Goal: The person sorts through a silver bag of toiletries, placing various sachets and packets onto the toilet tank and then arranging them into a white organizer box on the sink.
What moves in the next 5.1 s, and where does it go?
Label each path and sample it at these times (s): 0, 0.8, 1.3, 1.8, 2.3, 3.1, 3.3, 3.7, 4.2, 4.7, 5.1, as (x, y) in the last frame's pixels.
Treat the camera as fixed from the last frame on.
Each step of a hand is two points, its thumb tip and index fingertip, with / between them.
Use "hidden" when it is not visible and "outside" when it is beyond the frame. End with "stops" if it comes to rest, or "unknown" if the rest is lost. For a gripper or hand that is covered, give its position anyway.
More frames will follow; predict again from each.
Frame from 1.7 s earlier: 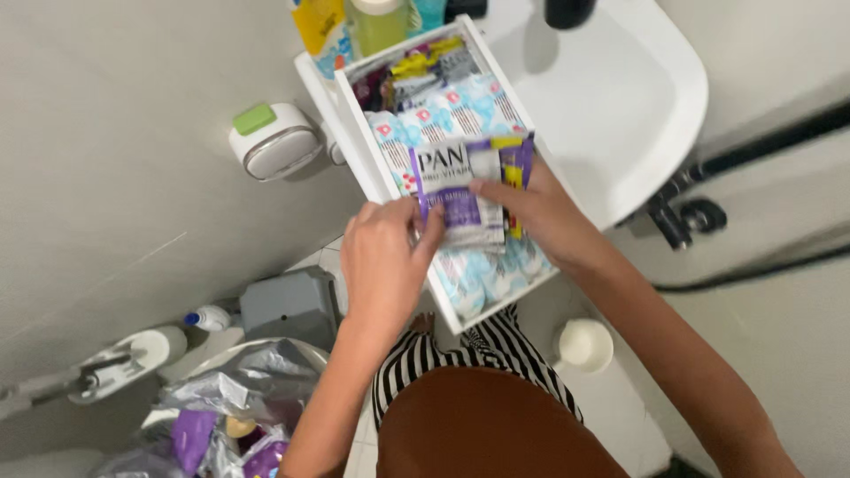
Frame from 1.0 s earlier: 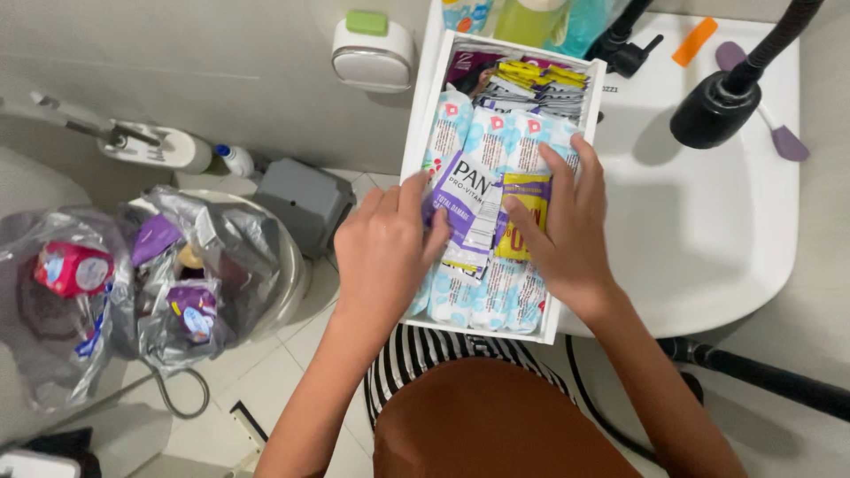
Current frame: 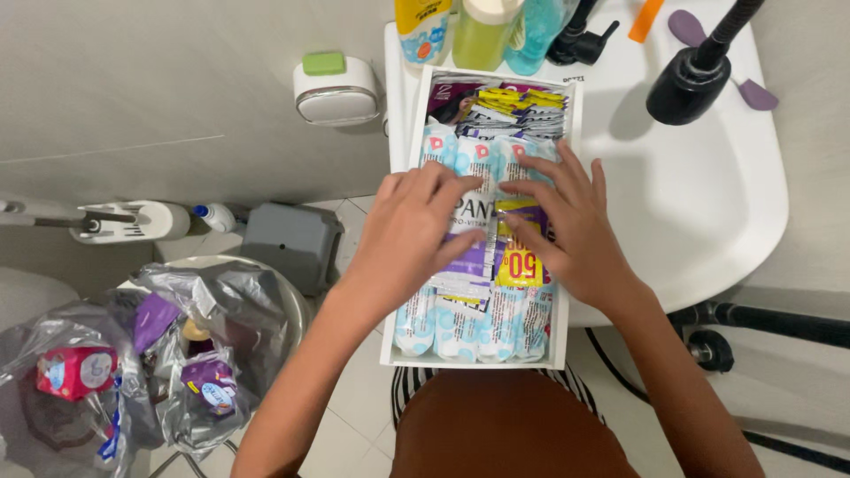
white and purple Pantene Pro-V sachet: (471, 232) (502, 106) (472, 111) (492, 92) (513, 94) hidden hidden hidden hidden hidden hidden
yellow 50% More sachet: (521, 246) (530, 223) stops
left hand: (477, 241)/(477, 182) (501, 103)/(492, 93) (456, 108)/(439, 106) (492, 93)/(483, 73) (505, 95)/(498, 81) (500, 104)/(507, 91) (487, 105)/(496, 91) (484, 97)/(490, 96) (474, 110)/(478, 106) (497, 206)/(493, 145) (487, 225)/(484, 174)
right hand: (510, 227)/(506, 194) (529, 163)/(554, 114) (557, 160)/(558, 90) (534, 149)/(535, 109) (513, 159)/(524, 119) (514, 161)/(525, 122) (515, 162)/(526, 124) (515, 162)/(527, 125) (515, 161)/(528, 124) (519, 154)/(539, 101) (540, 156)/(538, 131)

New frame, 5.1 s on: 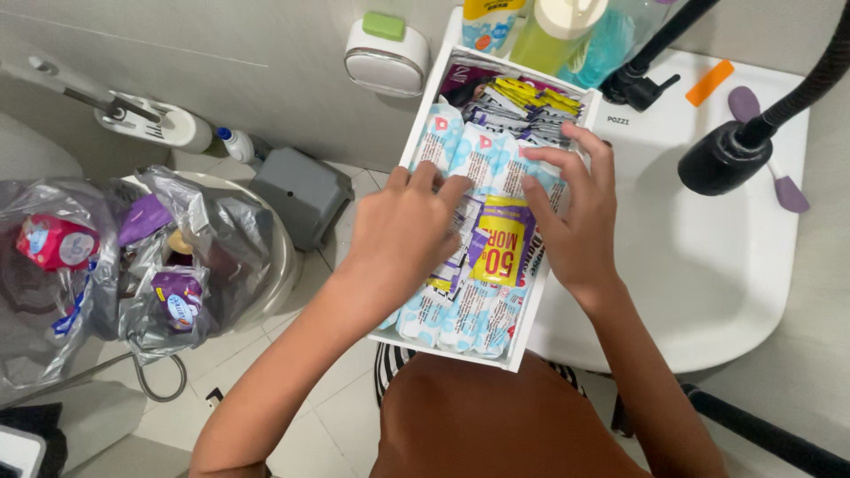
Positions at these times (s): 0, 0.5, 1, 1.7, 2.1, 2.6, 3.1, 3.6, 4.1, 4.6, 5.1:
yellow 50% More sachet with white back: (458, 228) (410, 172) (451, 166) (440, 169) (448, 159) stops
white and purple Pantene shampoo sachet: hidden (434, 231) (433, 241) (571, 219) (573, 247) (471, 175) (477, 114) (509, 115) (522, 117) (535, 119) (551, 116)
left hand: (453, 233)/(464, 183) (401, 170)/(408, 126) (449, 139)/(469, 106) (481, 163)/(482, 148) (559, 249)/(534, 238) (467, 167)/(456, 126) (470, 109)/(475, 84) (497, 108)/(501, 94) (501, 111)/(506, 97) (520, 121)/(524, 101) (543, 120)/(554, 95)
right hand: (524, 182)/(530, 157) (479, 209)/(480, 185) (451, 229)/(471, 206) (598, 191)/(584, 176) (575, 181)/(586, 200) (524, 205)/(551, 162) (523, 173)/(577, 119) (503, 166)/(526, 139) (502, 165)/(522, 154) (496, 195)/(534, 148) (501, 192)/(529, 175)

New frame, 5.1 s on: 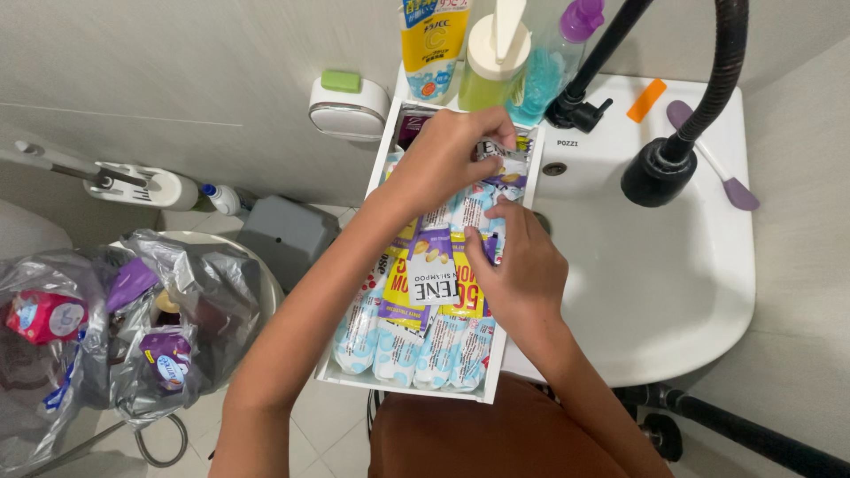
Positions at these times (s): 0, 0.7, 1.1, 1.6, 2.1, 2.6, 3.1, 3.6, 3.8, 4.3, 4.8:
left hand: (500, 163)/(505, 140) (496, 192)/(505, 176) (505, 175)/(507, 173) (487, 168)/(489, 164) (494, 166)/(495, 162) (495, 172)/(496, 163) (495, 189)/(500, 179) (503, 176)/(507, 167) (514, 185)/(512, 183) (518, 160)/(524, 150) (495, 173)/(513, 154)

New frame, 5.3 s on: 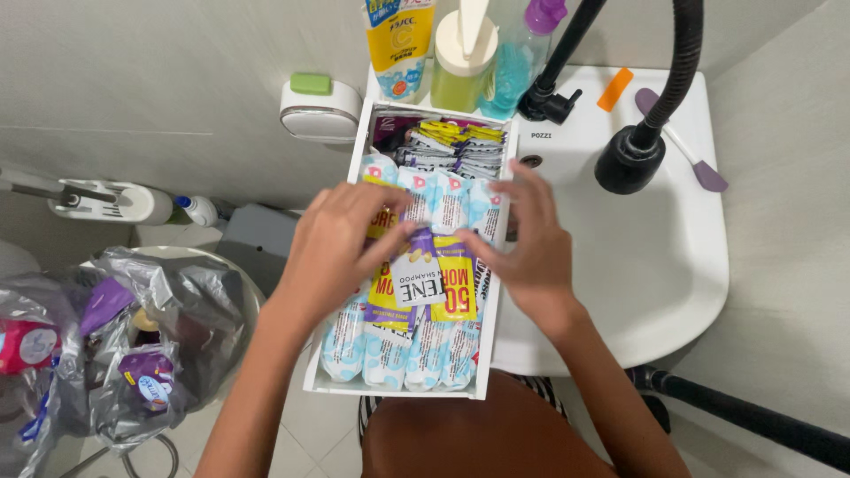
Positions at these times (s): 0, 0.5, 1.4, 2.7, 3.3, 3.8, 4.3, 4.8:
white and purple Pantene shampoo sachet: (416, 270) (414, 271) (416, 251) (513, 141) (500, 141) (509, 136) (474, 138) (455, 105)
left hand: (416, 226)/(405, 203) (434, 308)/(420, 252) (421, 290)/(416, 280) (467, 132)/(410, 100) (448, 139)/(394, 110) (424, 149)/(392, 121) (439, 137)/(416, 87) (435, 92)/(436, 77)
right hand: (460, 235)/(497, 187) (488, 192)/(509, 151) (486, 215)/(504, 169) (515, 151)/(529, 130) (506, 147)/(517, 123) (516, 144)/(529, 124) (485, 148)/(502, 127) (484, 150)/(510, 113)

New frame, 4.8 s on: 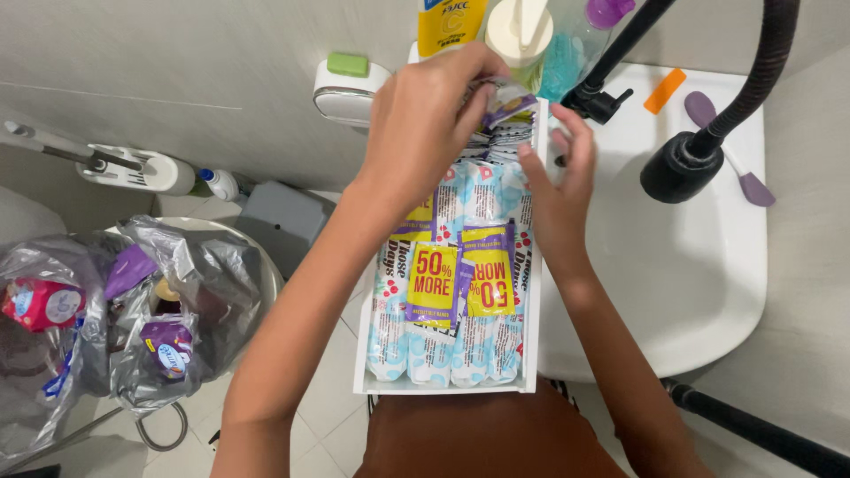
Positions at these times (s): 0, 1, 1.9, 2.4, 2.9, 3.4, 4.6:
white and purple Pantene shampoo sachet: (507, 105) (521, 125) (521, 133) hidden hidden hidden hidden
left hand: (488, 91)/(492, 75) (509, 118)/(511, 107) (507, 129)/(509, 121) (508, 143)/(515, 130) (520, 141)/(521, 136) (514, 141)/(522, 132) (508, 127)/(516, 112)
right hand: (524, 152)/(552, 116) (503, 162)/(517, 151) (509, 160)/(518, 155) (507, 167)/(519, 164) (507, 172)/(518, 159) (507, 170)/(518, 159) (504, 166)/(520, 155)

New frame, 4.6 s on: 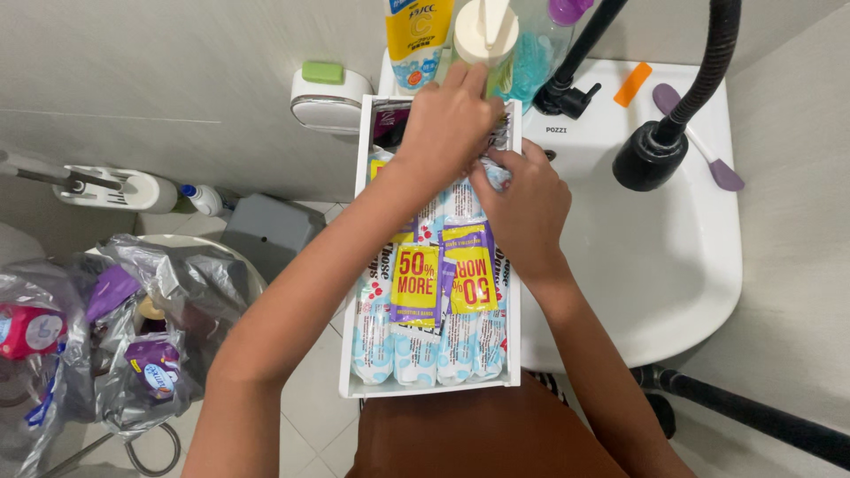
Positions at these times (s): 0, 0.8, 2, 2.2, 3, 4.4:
white and purple Pantene shampoo sachet: (434, 307) (434, 307) (434, 307) (434, 307) (434, 307) (484, 236)
yellow 50% More sachet: (470, 268) (470, 268) (470, 268) (470, 268) (456, 273) (464, 290)
yellow 50% More sachet: (416, 284) (416, 284) (416, 284) (416, 284) (394, 299) hidden
left hand: (476, 128)/(483, 113) (496, 107)/(499, 93) (473, 155)/(474, 147) (436, 249)/(436, 228) (397, 275)/(402, 251) (469, 298)/(462, 237)
right hand: (473, 167)/(488, 155) (480, 166)/(491, 165) (480, 174)/(490, 156) (467, 220)/(479, 170) (431, 317)/(438, 271) (532, 218)/(523, 207)

